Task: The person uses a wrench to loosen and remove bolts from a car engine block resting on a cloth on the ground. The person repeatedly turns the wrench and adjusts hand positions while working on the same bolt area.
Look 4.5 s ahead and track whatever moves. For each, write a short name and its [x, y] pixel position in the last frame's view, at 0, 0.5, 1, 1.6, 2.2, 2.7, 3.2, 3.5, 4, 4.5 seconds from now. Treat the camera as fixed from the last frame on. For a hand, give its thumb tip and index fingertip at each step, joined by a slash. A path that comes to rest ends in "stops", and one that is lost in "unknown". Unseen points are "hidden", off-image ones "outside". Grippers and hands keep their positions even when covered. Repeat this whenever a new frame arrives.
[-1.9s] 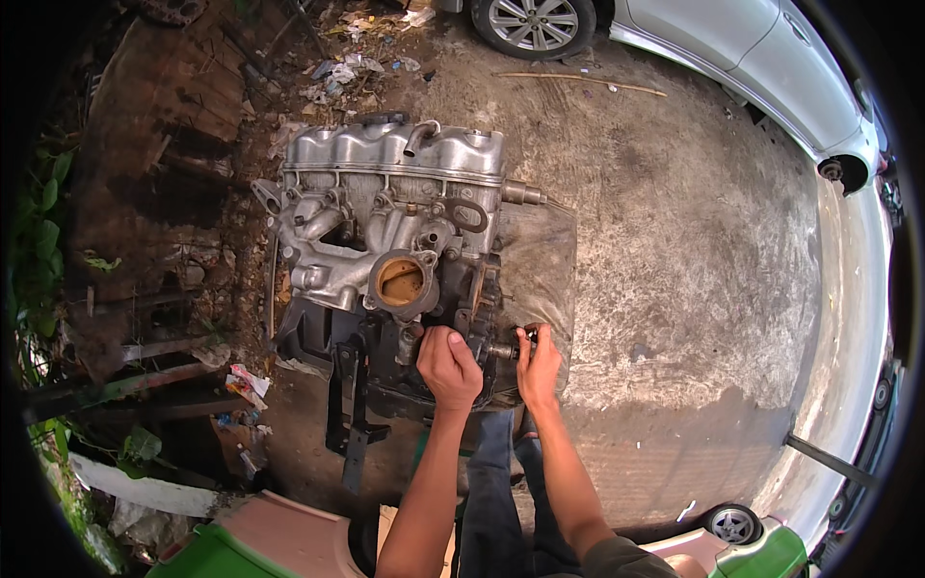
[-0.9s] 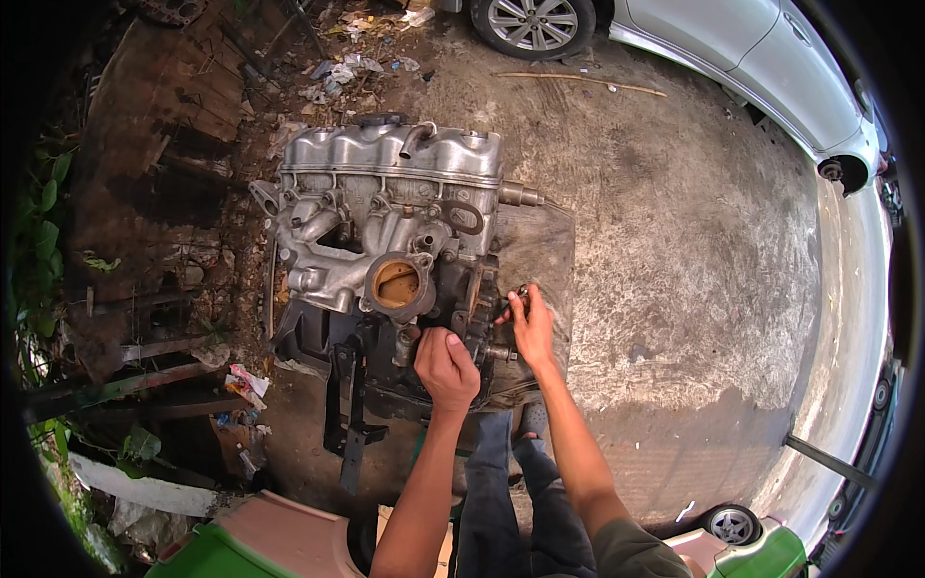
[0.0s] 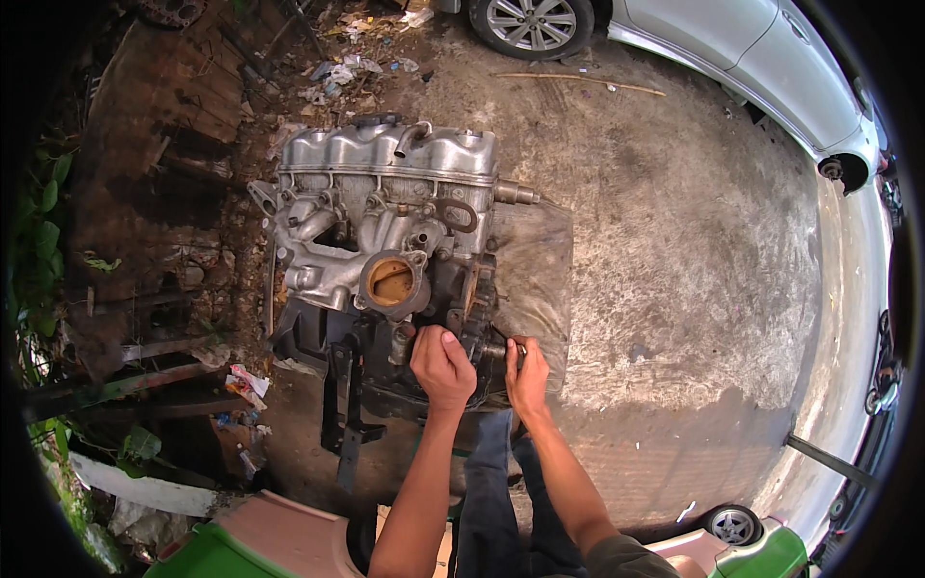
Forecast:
dark metal wrench: [506, 340] [522, 323] [507, 301] [496, 345] [523, 328] [508, 306] [501, 307] [500, 304] [499, 300] [492, 338]
right hand: [510, 344]/[514, 339] [521, 311]/[522, 316] [510, 289]/[513, 301] [490, 351]/[495, 338] [527, 331]/[529, 327] [518, 297]/[523, 305] [510, 288]/[517, 294] [507, 285]/[513, 290] [505, 284]/[510, 287] [492, 349]/[493, 346]

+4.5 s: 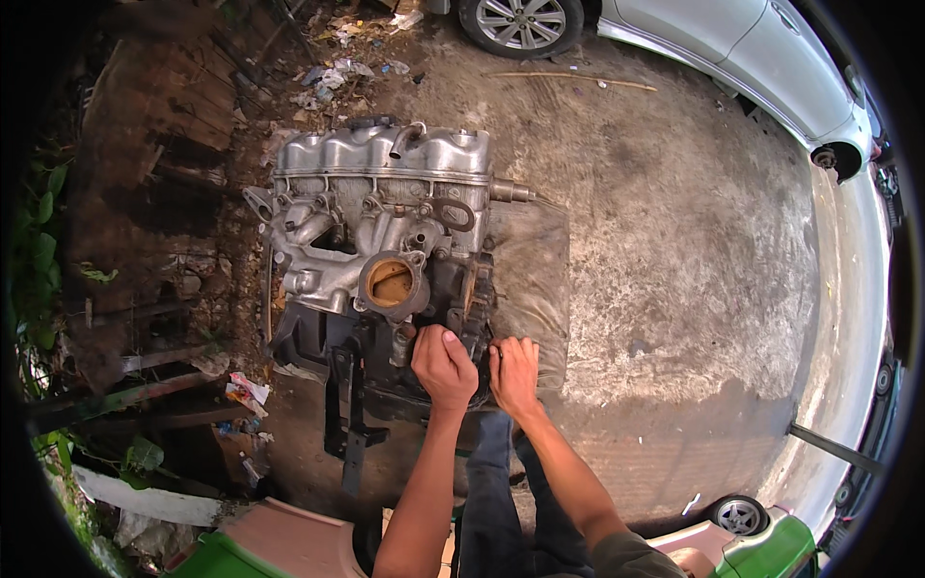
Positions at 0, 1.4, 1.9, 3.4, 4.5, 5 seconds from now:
dark metal wrench: [493, 338] [500, 304] [499, 302] [508, 308] [495, 312] [517, 336]
right hand: [493, 349]/[494, 346] [513, 274]/[511, 284] [512, 271]/[510, 280] [528, 290]/[519, 298] [499, 303]/[496, 307] [522, 348]/[519, 350]

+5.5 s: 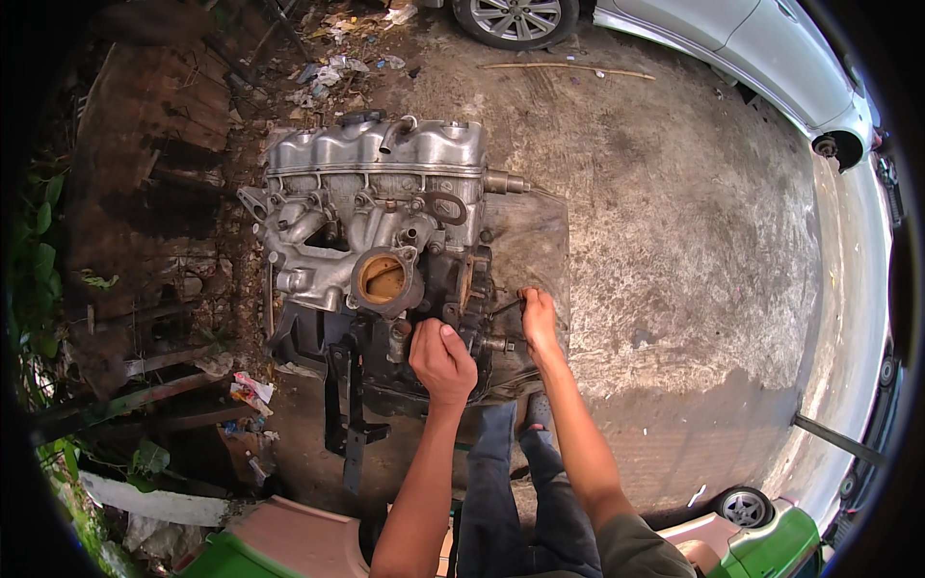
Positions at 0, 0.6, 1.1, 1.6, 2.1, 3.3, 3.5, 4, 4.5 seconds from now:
dark metal wrench: [509, 305] [501, 300] [500, 299] [494, 300] [518, 319] [502, 298] [501, 297] [496, 305] [493, 330]
right hand: [527, 290]/[518, 294] [517, 274]/[509, 286] [513, 271]/[508, 284] [496, 294]/[497, 302] [521, 333]/[519, 335] [517, 271]/[507, 285] [511, 271]/[502, 284] [502, 301]/[498, 304] [496, 344]/[495, 344]

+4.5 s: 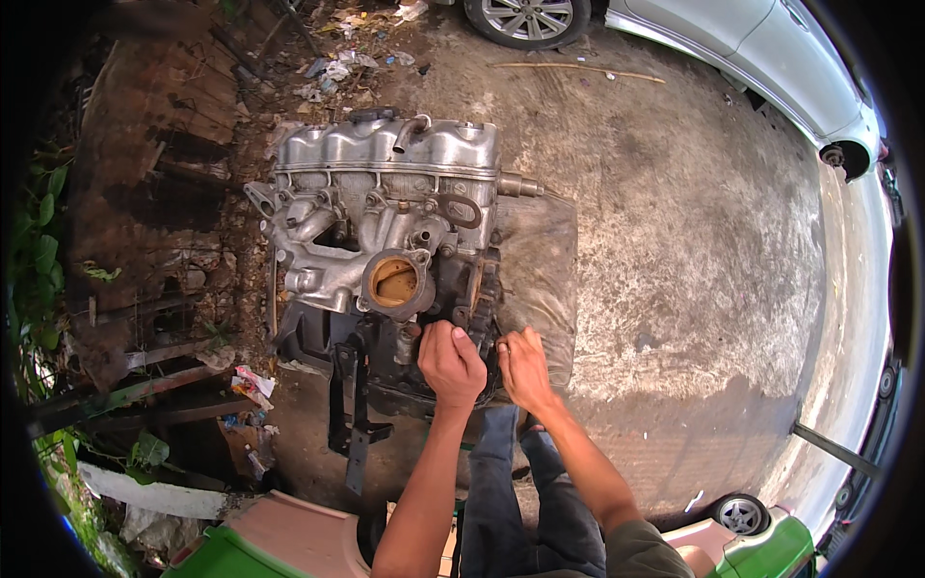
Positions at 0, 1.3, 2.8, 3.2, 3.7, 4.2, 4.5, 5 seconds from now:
dark metal wrench: [500, 332] [509, 301] [516, 306] [512, 301] [506, 298] [506, 296] [501, 307] [499, 333]
right hand: [502, 347]/[502, 347] [523, 275]/[514, 289] [539, 286]/[524, 297] [531, 273]/[519, 285] [516, 276]/[510, 284] [516, 265]/[508, 277] [508, 297]/[506, 300] [498, 348]/[500, 346]

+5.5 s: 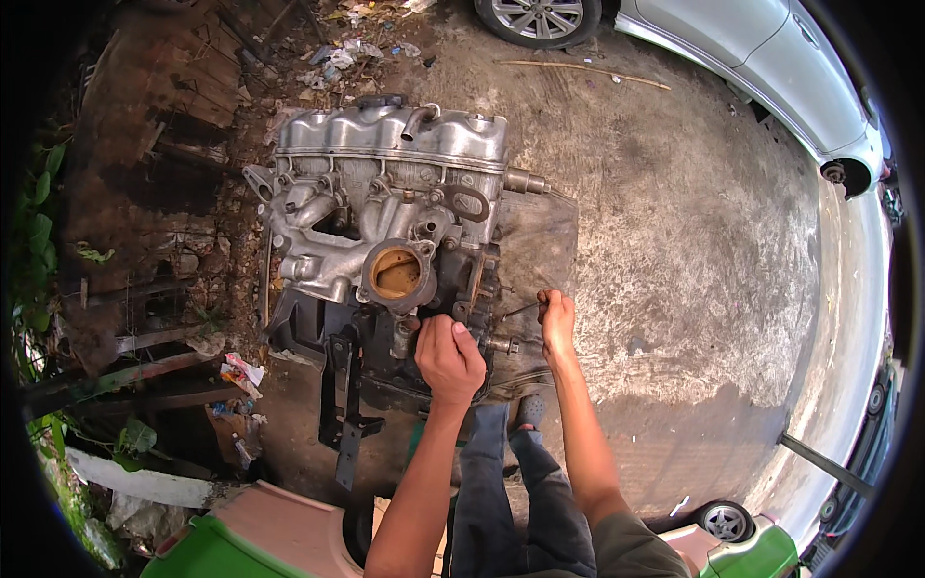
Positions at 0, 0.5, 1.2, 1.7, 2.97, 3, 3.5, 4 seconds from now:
dark metal wrench: [523, 308] [510, 299] [507, 299] [508, 316] [507, 304] [507, 304] [506, 299] [492, 327]
right hand: [551, 289]/[538, 298] [535, 269]/[525, 281] [529, 272]/[516, 283] [511, 317]/[508, 323] [529, 277]/[518, 288] [528, 275]/[518, 286] [521, 272]/[509, 280] [487, 346]/[491, 341]

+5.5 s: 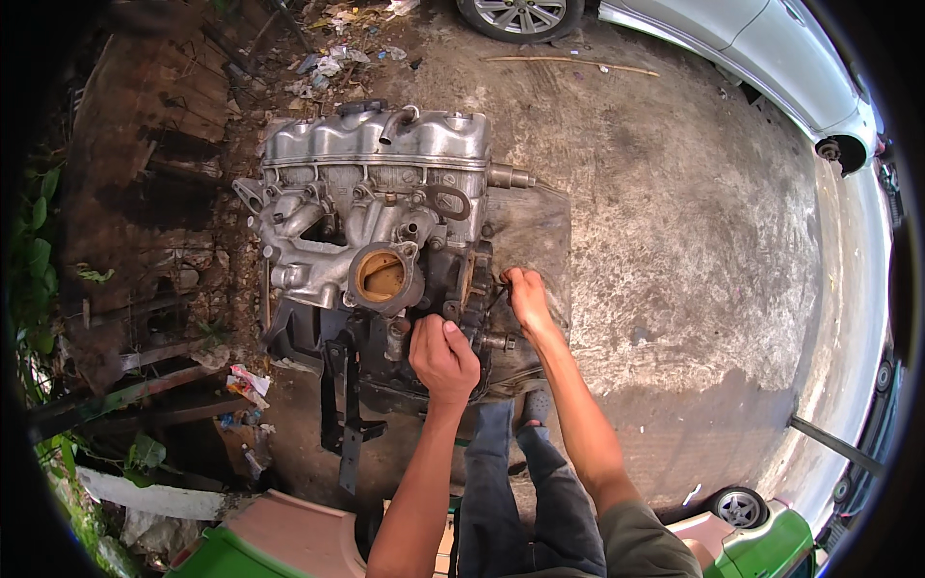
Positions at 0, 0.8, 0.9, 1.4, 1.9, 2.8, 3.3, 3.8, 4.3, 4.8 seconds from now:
dark metal wrench: [499, 296] [500, 323] [515, 321] [505, 301] [501, 297] [493, 331] [510, 307] [503, 297] [498, 297] [494, 327]
right hand: [513, 266]/[504, 280] [500, 338]/[502, 340] [524, 327]/[521, 332] [524, 279]/[513, 294] [520, 269]/[513, 282] [492, 347]/[495, 348] [533, 294]/[518, 303] [523, 269]/[515, 286] [507, 273]/[501, 284] [494, 338]/[495, 339]

